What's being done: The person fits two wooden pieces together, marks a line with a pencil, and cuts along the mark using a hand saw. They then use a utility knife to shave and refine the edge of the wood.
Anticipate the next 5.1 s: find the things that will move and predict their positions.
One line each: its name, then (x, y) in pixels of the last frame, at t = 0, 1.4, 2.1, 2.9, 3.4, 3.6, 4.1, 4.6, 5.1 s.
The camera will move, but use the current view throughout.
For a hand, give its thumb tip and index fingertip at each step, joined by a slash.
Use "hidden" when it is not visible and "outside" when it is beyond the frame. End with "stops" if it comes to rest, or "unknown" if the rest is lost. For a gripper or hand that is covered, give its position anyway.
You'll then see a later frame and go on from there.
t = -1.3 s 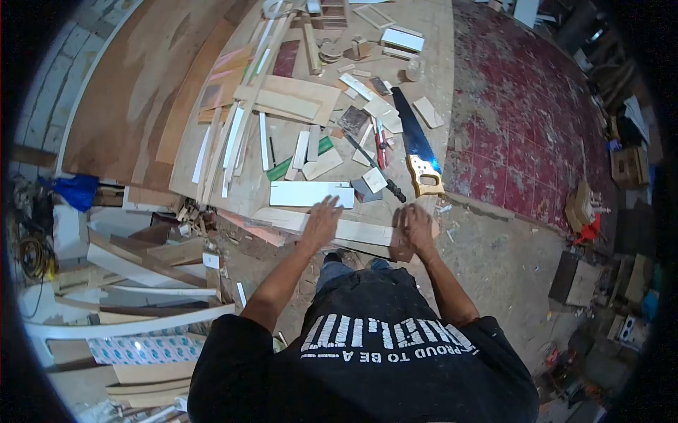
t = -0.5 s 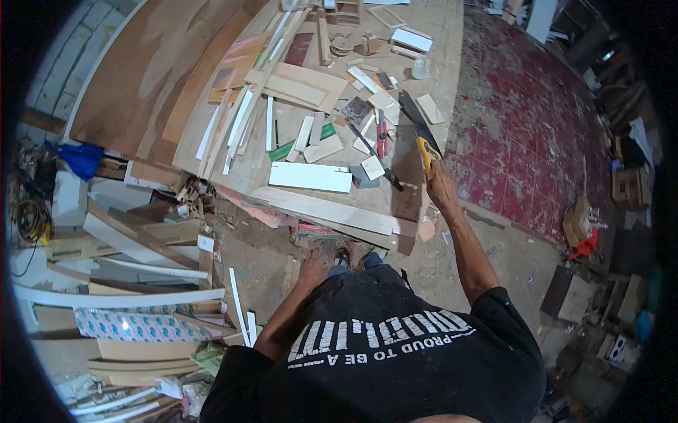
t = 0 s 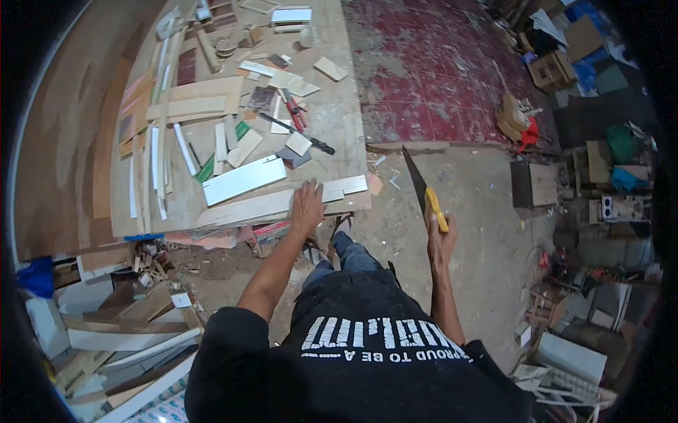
hand saw with yellow handle: (423, 190) (416, 185) (402, 213) (405, 216) (402, 220) (398, 222) (397, 217) (394, 201) (393, 192)
long notched pale wooden plank: (286, 202) (330, 190) (327, 194) stops
left hand: (323, 203)/(319, 187) (367, 178)/(351, 174) (365, 185)/(352, 178) (371, 186)/(357, 179) stops
right hand: (434, 214)/(438, 218) (419, 220)/(423, 209) (399, 250)/(408, 235) (402, 254)/(412, 239) (396, 258)/(406, 244) (392, 259)/(402, 244) (395, 254)/(404, 241) (390, 236)/(400, 221) (393, 230)/(400, 215)

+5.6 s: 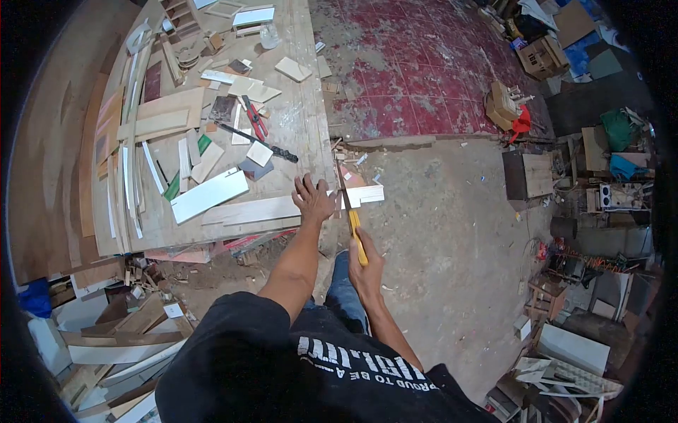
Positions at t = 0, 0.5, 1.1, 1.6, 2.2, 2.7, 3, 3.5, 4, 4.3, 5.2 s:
hand saw with yellow handle: (349, 205) (349, 208) (348, 200) (351, 209) (354, 218) (346, 191) (345, 189) (351, 207) (349, 198) (350, 199) (346, 188)
right hand: (354, 240)/(360, 225) (353, 247)/(359, 232) (352, 232)/(359, 218) (350, 247)/(360, 229) (356, 253)/(362, 237) (348, 216)/(356, 203) (345, 206)/(353, 193) (358, 227)/(364, 213) (355, 213)/(361, 201) (355, 212)/(359, 202) (350, 204)/(354, 195)

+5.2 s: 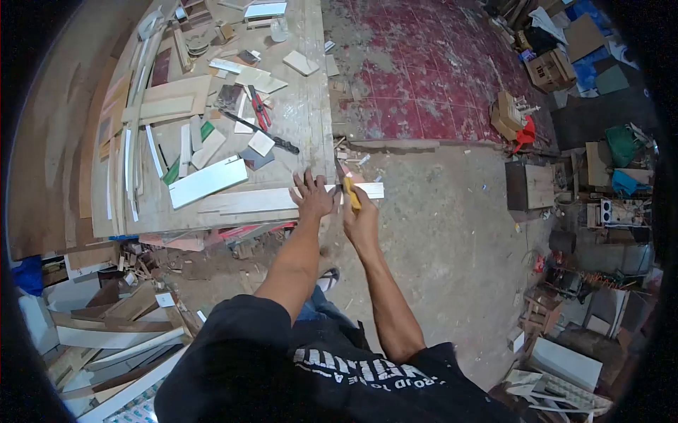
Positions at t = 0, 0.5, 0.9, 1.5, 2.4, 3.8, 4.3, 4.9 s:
hand saw with yellow handle: (345, 180) (353, 201) (351, 199) (351, 197) (343, 180) (482, 135) (417, 289) (399, 285)
left hand: (335, 191)/(323, 181) (335, 191)/(323, 182) (334, 189)/(323, 180) (335, 192)/(322, 181) (335, 193)/(324, 181) (348, 196)/(324, 180) (337, 192)/(321, 180) (305, 212)/(302, 189)
right hand: (349, 196)/(353, 187) (356, 221)/(360, 211) (355, 220)/(361, 209) (357, 211)/(362, 201) (345, 184)/(346, 183) (541, 171)/(537, 145) (415, 300)/(428, 289) (400, 298)/(414, 286)

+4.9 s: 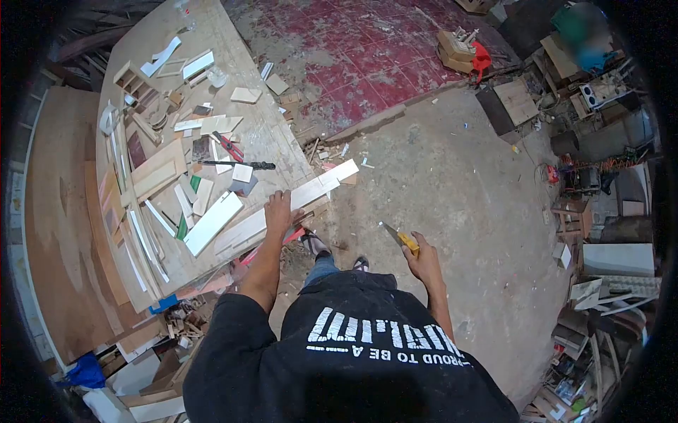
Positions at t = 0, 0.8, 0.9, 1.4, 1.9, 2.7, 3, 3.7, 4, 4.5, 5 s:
hand saw with yellow handle: (398, 237) (395, 238) (396, 239) (399, 248) (393, 229) (310, 139) (299, 137) (303, 152) (304, 159) (313, 156) (301, 161)
long notched pale wooden plank: (288, 204) (299, 179) (299, 177) (310, 186) (312, 193) (309, 182) (307, 185) (307, 184) (305, 186) (308, 191) (306, 193)
left hand: (299, 212)/(288, 194) (307, 189)/(291, 178) (310, 188)/(292, 177) (313, 177)/(294, 162) (318, 188)/(302, 170) (296, 132)/(290, 120) (294, 130)/(290, 121) (295, 126)/(292, 122) (295, 129)/(294, 123) stops
right hand: (404, 248)/(413, 232) (401, 248)/(409, 235) (401, 251)/(409, 237) (406, 260)/(413, 249) (398, 245)/(406, 235) (316, 165)/(327, 160) (303, 164)/(312, 155) (308, 184)/(316, 173) (308, 190)/(317, 181) (316, 190)/(324, 181) (307, 195)/(315, 183)

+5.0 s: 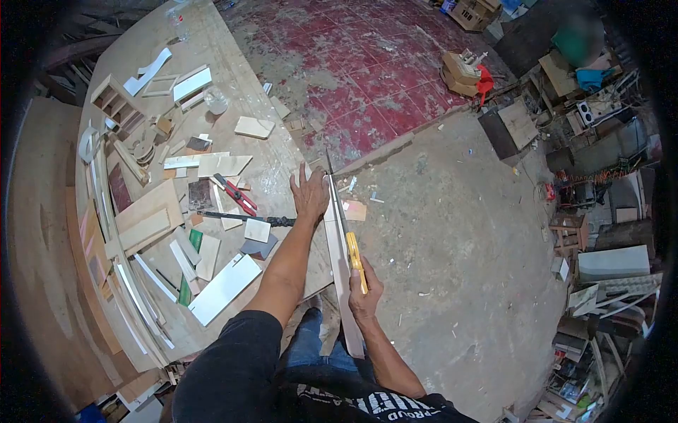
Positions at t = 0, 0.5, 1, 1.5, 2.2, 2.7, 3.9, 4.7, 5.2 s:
hand saw with yellow handle: (344, 226) (347, 231) (344, 229) (346, 220) (343, 223) (339, 205) (346, 219) (341, 211) (343, 219)
right hand: (356, 270)/(362, 254) (355, 274)/(362, 258) (354, 271)/(360, 255) (354, 266)/(361, 249) (352, 266)/(358, 251) (350, 250)/(357, 237) (356, 263)/(363, 246) (350, 258)/(357, 241) (353, 264)/(361, 245)

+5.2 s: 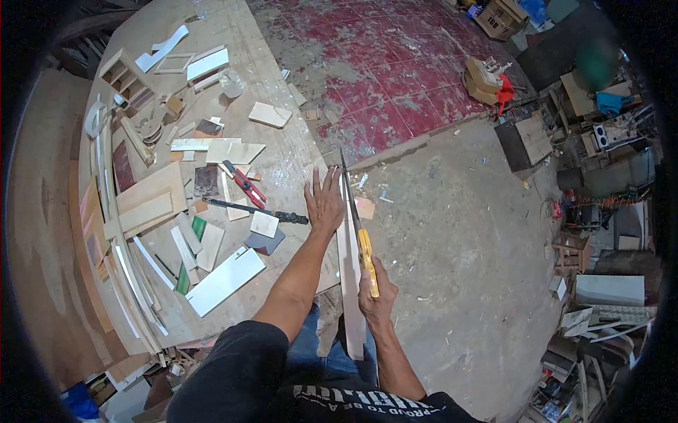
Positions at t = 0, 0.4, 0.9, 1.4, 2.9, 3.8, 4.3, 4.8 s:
hand saw with yellow handle: (358, 224) (354, 215) (353, 219) (347, 194) (347, 194) (349, 208) (347, 199) (348, 224)
right hand: (364, 271)/(374, 253) (357, 260)/(366, 242) (354, 264)/(364, 247) (351, 243)/(358, 227) (348, 235)/(355, 217) (350, 251)/(359, 233) (347, 247)/(355, 229) (347, 269)/(357, 249)

